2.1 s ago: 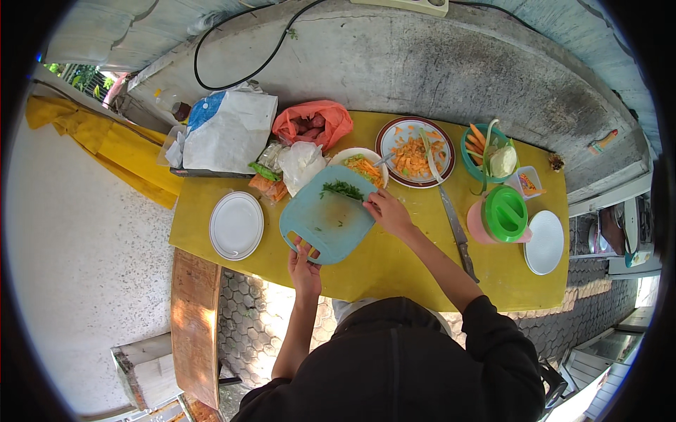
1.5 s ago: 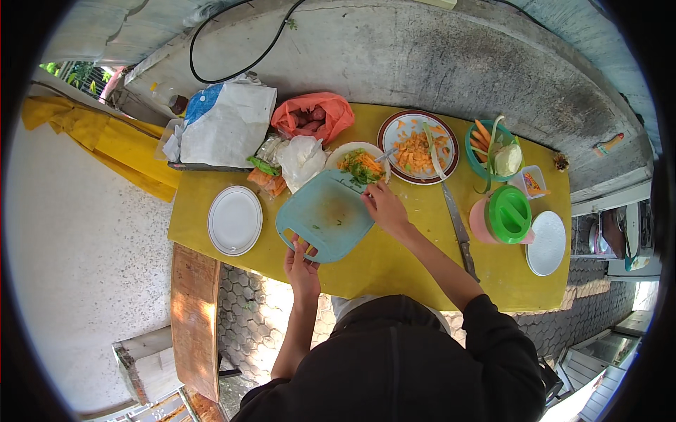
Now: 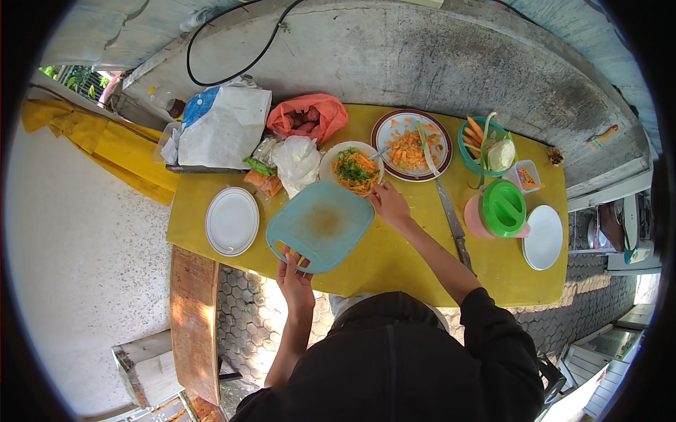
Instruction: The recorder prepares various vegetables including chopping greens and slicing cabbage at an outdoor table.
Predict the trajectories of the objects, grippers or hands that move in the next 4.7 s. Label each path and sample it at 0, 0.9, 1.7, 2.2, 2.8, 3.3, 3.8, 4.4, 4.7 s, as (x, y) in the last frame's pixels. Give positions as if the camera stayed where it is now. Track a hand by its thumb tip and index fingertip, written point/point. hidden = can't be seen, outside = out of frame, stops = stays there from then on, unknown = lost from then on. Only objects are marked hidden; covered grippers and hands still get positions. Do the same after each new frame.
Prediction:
light blue cutting board: (321, 226) (350, 256) (372, 247) (374, 241) (380, 239) stops
small kitchen knife: (373, 188) (379, 196) (390, 197) (402, 190) (411, 226) (457, 268) (458, 269) (463, 257) (440, 254)
cabbage wedge: (501, 154) (501, 154) (501, 154) (501, 154) (501, 154) (502, 154) (507, 143) (421, 183) (378, 238)
left hand: (288, 257)/(291, 244) (299, 264)/(310, 259) (334, 258)/(326, 252) (338, 253)/(329, 244) (377, 242)/(377, 236) (498, 177)/(501, 155) (507, 158)/(502, 132) (407, 167)/(414, 163) (384, 244)/(368, 223)
right hand: (369, 200)/(373, 198) (391, 205)/(398, 203) (402, 201)/(408, 195) (409, 199)/(415, 194) (421, 234)/(426, 238) (453, 279)/(457, 288) (452, 279)/(455, 287) (459, 270)/(461, 277) (443, 266)/(445, 275)

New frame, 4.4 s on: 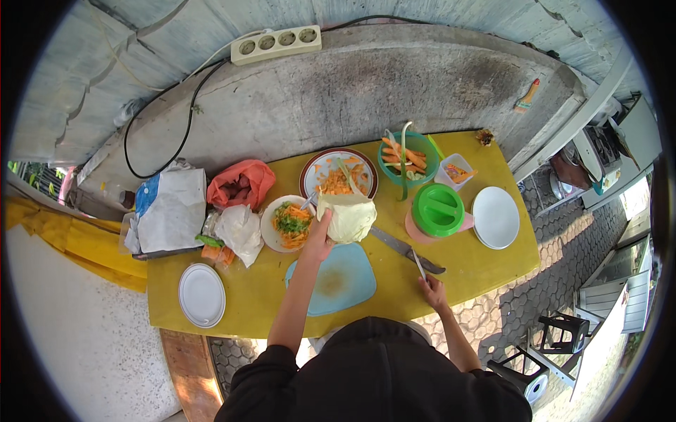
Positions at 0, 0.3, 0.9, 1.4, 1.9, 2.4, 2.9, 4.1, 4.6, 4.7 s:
small kitchen knife: (420, 267) (395, 272) (368, 279) (372, 276) (373, 288) (363, 286) (361, 286) (357, 287) (350, 289) (350, 290)
cabbage wedge: (348, 217) (326, 278) (331, 283) (323, 273) (339, 280) (335, 280) (335, 281) (318, 287) (322, 283) (323, 283)
left hand: (329, 208)/(338, 201) (335, 281)/(315, 267) (339, 295)/(333, 284) (341, 282)/(320, 269) (351, 293)/(341, 263) (353, 287)/(323, 264) (351, 291)/(325, 270) (333, 298)/(307, 275) (339, 290)/(309, 273) (339, 291)/(309, 273)
right hand: (420, 279)/(426, 285) (402, 282)/(408, 289) (383, 286)/(376, 291) (382, 281)/(374, 285) (375, 289)/(374, 296) (369, 293)/(370, 299) (367, 293)/(369, 294) (365, 293)/(369, 295) (358, 298)/(359, 301) (358, 299)/(359, 301)

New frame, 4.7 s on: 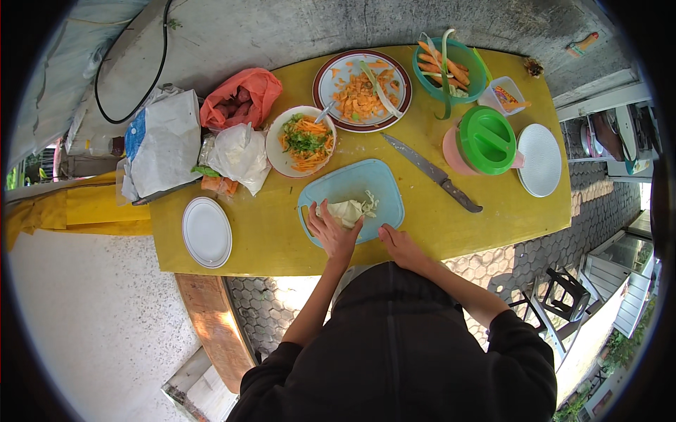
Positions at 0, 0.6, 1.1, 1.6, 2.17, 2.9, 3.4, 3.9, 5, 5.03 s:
small kitchen knife: (374, 220) (367, 214) (369, 216) (377, 212) (367, 223) (367, 217) (370, 219) (373, 213) (360, 225) (360, 224)
cabbage wedge: (342, 213) (343, 213) (343, 215) (322, 219) (341, 216) (341, 218) (342, 217) (335, 223) stops
left hand: (361, 220)/(326, 200) (360, 221)/(327, 201) (360, 221)/(327, 200) (339, 228)/(303, 206) (359, 224)/(325, 204) (359, 224)/(327, 203) (357, 224)/(325, 202) (350, 237)/(324, 208) stops

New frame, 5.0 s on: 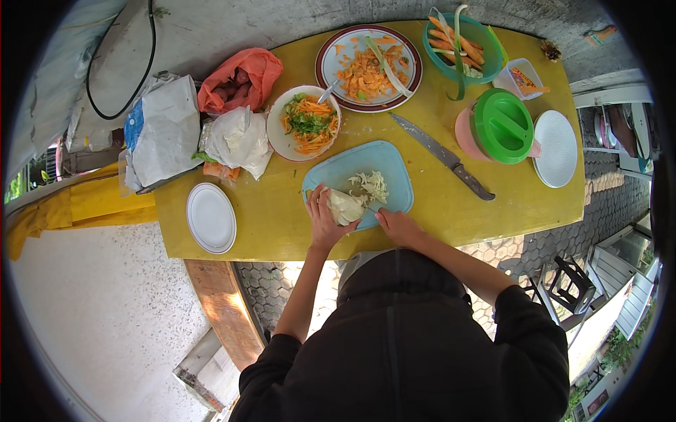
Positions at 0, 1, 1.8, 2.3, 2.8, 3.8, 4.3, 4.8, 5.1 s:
small kitchen knife: (368, 208) (374, 196) (376, 199) (372, 200) (372, 205) (371, 198) (372, 195) (371, 197) (367, 193)
left hand: (358, 219)/(328, 190) (353, 220)/(317, 188) (353, 225)/(338, 180) (362, 210)/(335, 181) (362, 216)/(342, 184) (357, 218)/(338, 186) stops
right hand: (378, 216)/(382, 218) (388, 200)/(388, 215) (390, 206)/(390, 211) (385, 210)/(387, 215) (380, 212)/(385, 220) (384, 205)/(389, 214) (384, 204)/(388, 209) (377, 205)/(390, 213) (374, 198)/(385, 206)

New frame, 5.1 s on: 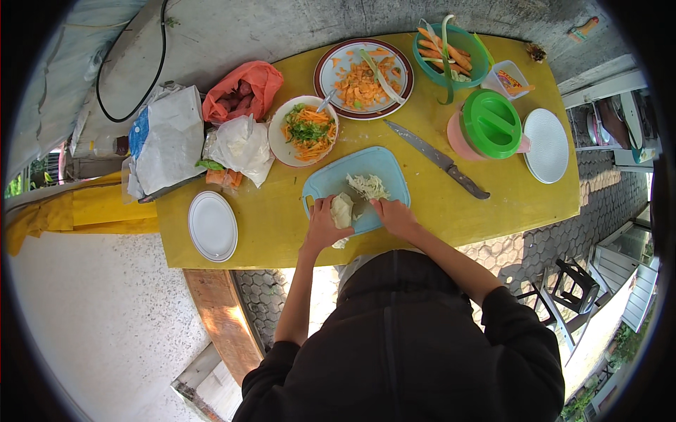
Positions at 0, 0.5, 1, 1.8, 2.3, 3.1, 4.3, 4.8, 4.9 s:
small kitchen knife: (364, 198) (353, 202) (360, 203) (364, 203) (358, 216) (354, 211) (365, 215) (362, 216) (358, 214)
right hand: (372, 202)/(383, 212) (366, 211)/(378, 219) (372, 209)/(382, 220) (376, 207)/(384, 217) (367, 220)/(381, 227) (362, 212)/(374, 220) (377, 219)/(383, 229) (370, 218)/(374, 228) (367, 216)/(372, 227)

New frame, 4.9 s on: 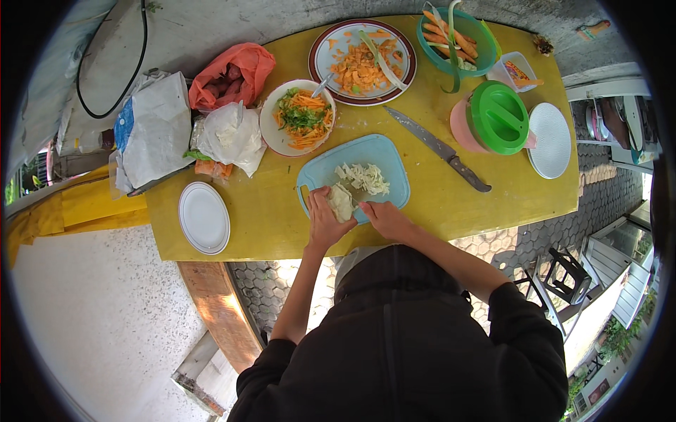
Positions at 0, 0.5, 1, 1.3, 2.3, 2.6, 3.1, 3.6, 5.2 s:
small kitchen knife: (357, 204) (354, 201) (358, 196) (356, 195) (354, 194) (359, 186) (362, 189) (371, 189) (366, 194)
cabbage wedge: (340, 203) (339, 204) (335, 201) (334, 202) (341, 208) (327, 225) (295, 209) (291, 216) (291, 216)
left hand: (354, 218)/(331, 191) (351, 216)/(330, 189) (346, 212)/(324, 185) (343, 212)/(323, 186) (356, 224)/(331, 193) (344, 241)/(319, 209) (308, 206)/(280, 192) (343, 179)/(335, 174) (348, 186)/(347, 184)
right hand: (367, 207)/(371, 217) (362, 202)/(368, 212) (367, 199)/(374, 210) (362, 199)/(372, 209) (363, 198)/(375, 204) (368, 191)/(380, 196) (373, 197)/(380, 204) (381, 194)/(387, 201) (377, 205)/(385, 205)

